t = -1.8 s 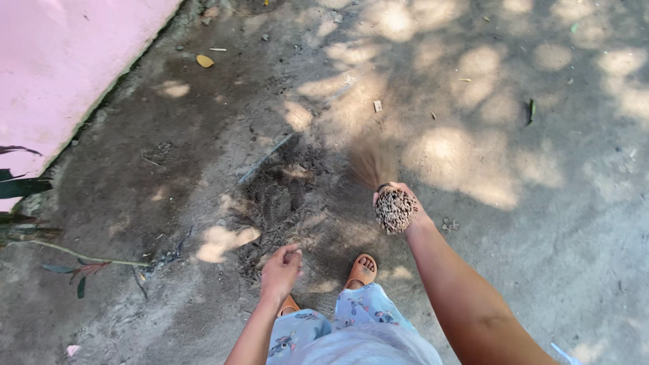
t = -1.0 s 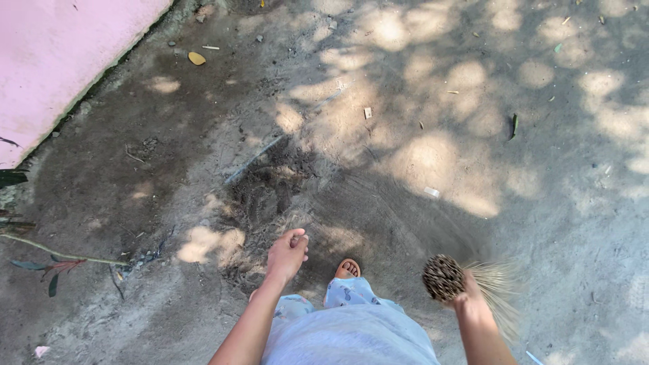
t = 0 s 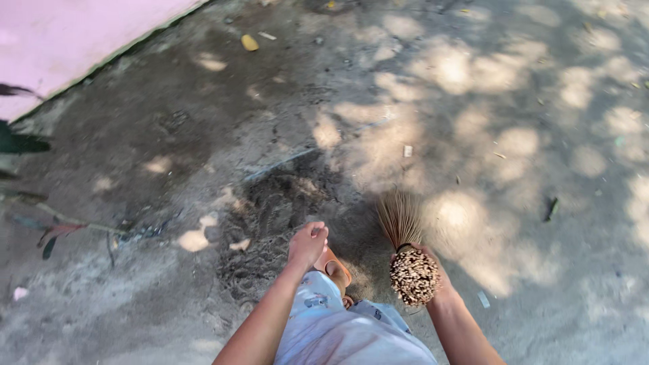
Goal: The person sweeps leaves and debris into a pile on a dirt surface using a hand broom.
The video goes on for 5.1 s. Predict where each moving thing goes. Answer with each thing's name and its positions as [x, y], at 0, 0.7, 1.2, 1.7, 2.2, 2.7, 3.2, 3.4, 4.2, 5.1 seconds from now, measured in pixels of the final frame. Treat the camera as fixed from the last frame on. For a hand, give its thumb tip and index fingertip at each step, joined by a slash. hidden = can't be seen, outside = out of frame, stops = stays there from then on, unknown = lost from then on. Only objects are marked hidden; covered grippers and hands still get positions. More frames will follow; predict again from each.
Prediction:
brown stick hand broom: [408, 248] [388, 187] [364, 186] [332, 155] [328, 145] [312, 143] [337, 155] [336, 168] [290, 190] [279, 155]
left hand: [327, 229]/[324, 226] [291, 202]/[289, 201] [270, 225]/[270, 225] [269, 234]/[268, 233] [262, 244]/[261, 242] [271, 236]/[271, 235] [251, 239]/[253, 238] [226, 257]/[230, 256] [177, 303]/[179, 298] [182, 255]/[186, 253]
right hand: [416, 244]/[407, 249] [394, 183]/[382, 193] [367, 179]/[362, 197] [346, 156]/[348, 175] [338, 145]/[340, 161] [329, 144]/[330, 159] [347, 156]/[347, 173] [345, 168]/[343, 184] [296, 189]/[297, 200] [289, 162]/[290, 168]

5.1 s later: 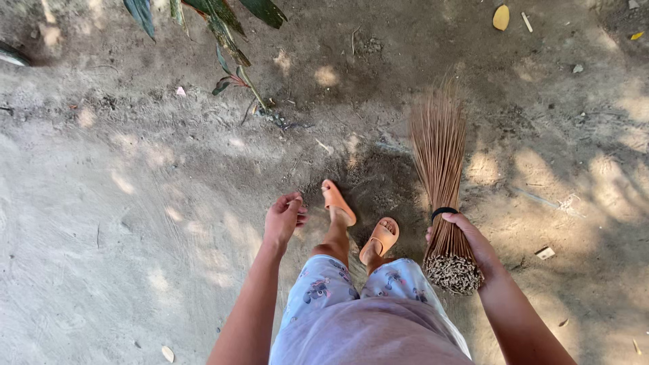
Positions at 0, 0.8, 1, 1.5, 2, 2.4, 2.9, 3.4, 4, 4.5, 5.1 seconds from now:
brown stick hand broom: [443, 198] [460, 209] [459, 213] [480, 216] [467, 233] [432, 215] [420, 233] [410, 268] [512, 255] [551, 249] [528, 252]
left hand: [299, 198]/[301, 195] [351, 160]/[352, 157] [345, 171]/[347, 171] [361, 168]/[363, 167] [386, 117]/[389, 118] [391, 101]/[395, 103] [391, 95]/[395, 98] [458, 155]/[460, 158] [439, 117]/[439, 118] [407, 128]/[408, 130] [446, 106]/[445, 108]
right hand: [447, 216]/[439, 214] [462, 237]/[456, 229] [462, 240]/[455, 234] [483, 246]/[478, 239] [463, 247]/[451, 247] [416, 234]/[405, 232] [401, 249]/[386, 245] [380, 285]/[372, 280] [517, 280]/[483, 278] [559, 275]/[528, 273] [533, 275]/[501, 270]

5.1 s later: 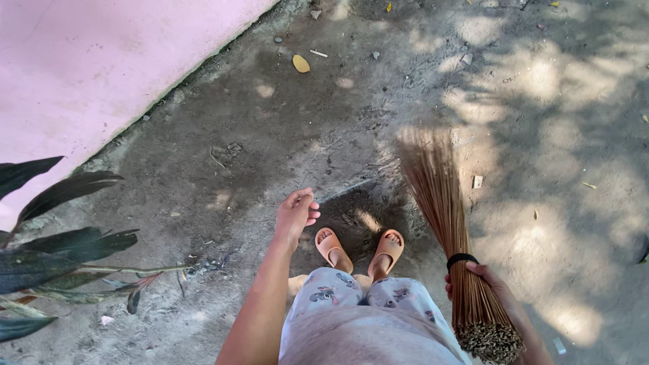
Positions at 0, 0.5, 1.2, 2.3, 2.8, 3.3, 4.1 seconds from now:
brown stick hand broom: [455, 243] [442, 252] [448, 251] [455, 118] [465, 109] [442, 119] [357, 181]
left hand: [309, 194]/[311, 191] [314, 175]/[318, 172] [314, 178]/[319, 176] [349, 145]/[352, 145] [356, 158]/[358, 159] [326, 189]/[327, 187] [258, 231]/[262, 228]
right hand: [471, 262]/[453, 271] [454, 281]/[434, 283] [463, 284]/[445, 285] [485, 124]/[475, 144] [491, 111]/[483, 128] [469, 121]/[464, 137] [379, 183]/[378, 197]

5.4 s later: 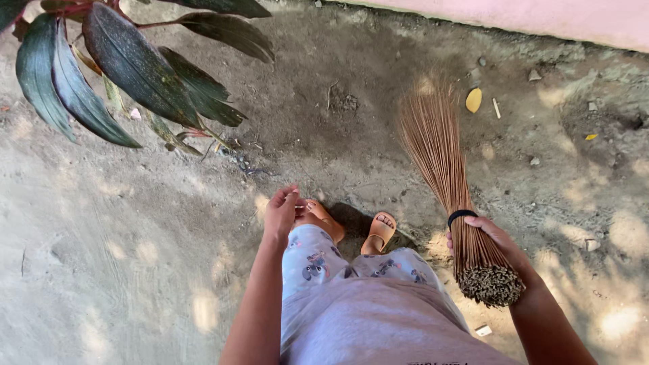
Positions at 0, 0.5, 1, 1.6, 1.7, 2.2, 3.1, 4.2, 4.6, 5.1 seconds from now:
brown stick hand broom: [455, 201] [408, 216] [420, 299] [405, 259] [384, 241] [502, 353] [510, 145] outside outside outside
yellow oval leaf: [474, 99] [474, 99] [474, 99] [474, 99] [474, 99] [474, 99] [474, 99] [598, 335] outside outside
left hand: [294, 193]/[298, 190] [299, 162]/[303, 162] [351, 182]/[355, 184] [389, 205]/[389, 203] [386, 203]/[387, 202] [402, 196]/[401, 196] [516, 114]/[509, 118] [621, 141]/[607, 145] outside outside
right hand: [469, 221]/[452, 227] [412, 243]/[394, 247] [416, 322]/[390, 314] [404, 296]/[378, 298] [388, 272]/[365, 275] outside [498, 146]/[479, 147] outside/[639, 284] outside outside

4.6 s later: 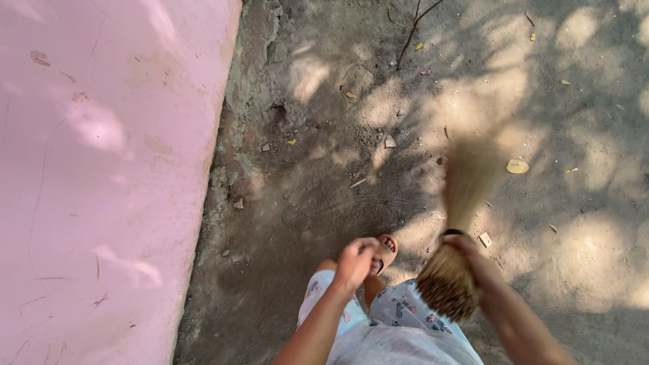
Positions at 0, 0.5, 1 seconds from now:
brown stick hand broom: [458, 223] [285, 168] [316, 108]
left hand: [373, 244]/[375, 242] [317, 170]/[325, 182] [313, 129]/[311, 131]
right hand: [449, 238]/[448, 244] [398, 208]/[387, 209] [388, 166]/[377, 168]

